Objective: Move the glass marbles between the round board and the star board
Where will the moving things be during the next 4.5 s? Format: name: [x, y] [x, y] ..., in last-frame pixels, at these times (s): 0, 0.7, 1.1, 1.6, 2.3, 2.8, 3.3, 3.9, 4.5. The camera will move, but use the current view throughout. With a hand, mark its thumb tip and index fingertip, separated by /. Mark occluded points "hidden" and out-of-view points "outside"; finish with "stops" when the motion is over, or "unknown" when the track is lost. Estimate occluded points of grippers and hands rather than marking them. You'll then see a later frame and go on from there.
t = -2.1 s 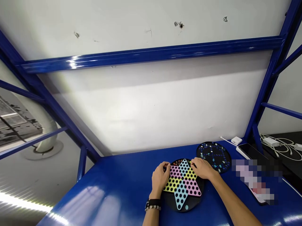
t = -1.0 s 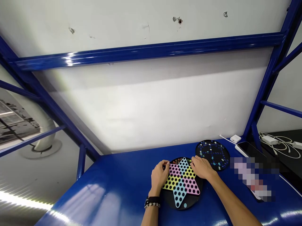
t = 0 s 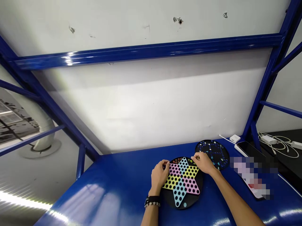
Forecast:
right hand: [192, 157]/[196, 163] [197, 164]/[193, 165] [198, 165]/[193, 166] [195, 164]/[193, 164] [192, 153]/[194, 160] [190, 161]/[190, 163] [195, 148]/[195, 154] [190, 161]/[187, 162] [199, 150]/[199, 153]

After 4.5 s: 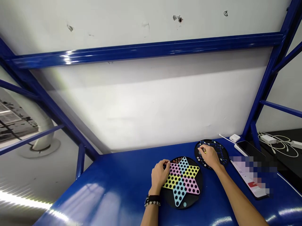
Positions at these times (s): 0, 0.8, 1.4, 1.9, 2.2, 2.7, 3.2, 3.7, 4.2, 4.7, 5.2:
star-patterned Chinese checkers board: [181, 181] [182, 181] [181, 188] stops
handful of red glass marbles: [176, 161] [176, 161] [176, 161] [176, 161] [181, 160] [189, 160] [197, 159] [198, 159] [202, 159] [201, 160] [204, 155]
left hand: [168, 161]/[170, 163] [169, 162]/[171, 162] [181, 163]/[177, 164] [180, 163]/[178, 167] [180, 163]/[178, 165] [182, 162]/[177, 165] [181, 158]/[178, 166] [188, 153]/[188, 153] [182, 163]/[185, 163] [186, 152]/[187, 151] [184, 163]/[185, 164]
right hand: [199, 149]/[199, 152] [185, 164]/[184, 162] [187, 163]/[186, 165] [187, 163]/[187, 165] [185, 163]/[183, 163] [191, 152]/[193, 155] [191, 153]/[193, 154] [193, 151]/[192, 155] [196, 148]/[193, 153] [193, 149]/[191, 155] [198, 148]/[197, 151]

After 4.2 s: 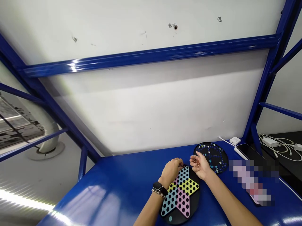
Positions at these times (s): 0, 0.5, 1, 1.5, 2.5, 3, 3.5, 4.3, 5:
handful of red glass marbles: [196, 164] [195, 165] [199, 160] [198, 161] [196, 162] [202, 155] hidden hidden hidden
left hand: [181, 167]/[184, 167] [184, 155]/[186, 154] [182, 166]/[184, 168] [186, 166]/[183, 169] [188, 160]/[190, 159] [163, 174]/[166, 172] stops
right hand: [195, 151]/[192, 157] [192, 152]/[190, 158] [197, 151]/[195, 154] [197, 150]/[193, 155] [192, 153]/[193, 158] [200, 153]/[201, 157] [198, 153]/[200, 157] stops

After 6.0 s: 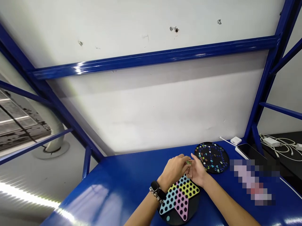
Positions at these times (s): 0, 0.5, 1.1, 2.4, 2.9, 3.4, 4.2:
handful of green glass marbles: [188, 163] [196, 165] [195, 166] [193, 168] [192, 168] [191, 169] [206, 152]
left hand: [188, 163]/[190, 162] [163, 176]/[170, 172] [168, 172]/[170, 173] [164, 173]/[169, 173] [161, 176]/[165, 180] [177, 161]/[178, 161] [168, 170]/[171, 169]
right hand: [189, 154]/[186, 161] [193, 153]/[191, 159] [192, 154]/[189, 161] [190, 155]/[187, 163] [190, 156]/[186, 164] [188, 157]/[185, 165] [204, 148]/[204, 154]

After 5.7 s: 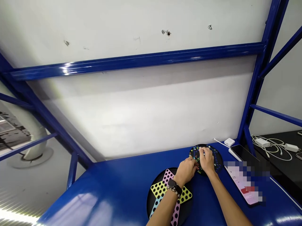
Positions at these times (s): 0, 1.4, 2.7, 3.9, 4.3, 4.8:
star-patterned Chinese checkers board: [170, 197] [168, 184] stops
left hand: [196, 166]/[197, 166] [159, 170]/[160, 168] [153, 170]/[154, 170] stops
right hand: [201, 148]/[200, 154] [175, 179]/[174, 173] [198, 165]/[196, 164] [191, 159]/[190, 160] [179, 175]/[179, 175] [196, 156]/[195, 153]

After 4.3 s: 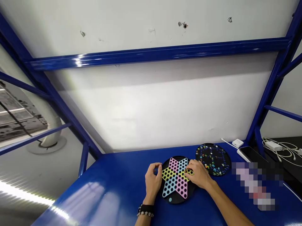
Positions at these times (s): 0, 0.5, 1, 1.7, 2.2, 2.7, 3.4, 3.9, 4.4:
right hand: [185, 171]/[186, 172] [203, 154]/[201, 152] [205, 159]/[202, 158] [202, 160]/[196, 157] [200, 157]/[198, 158] [204, 155]/[203, 153] [202, 153]/[198, 149] [200, 155]/[197, 153] [203, 160]/[198, 156]

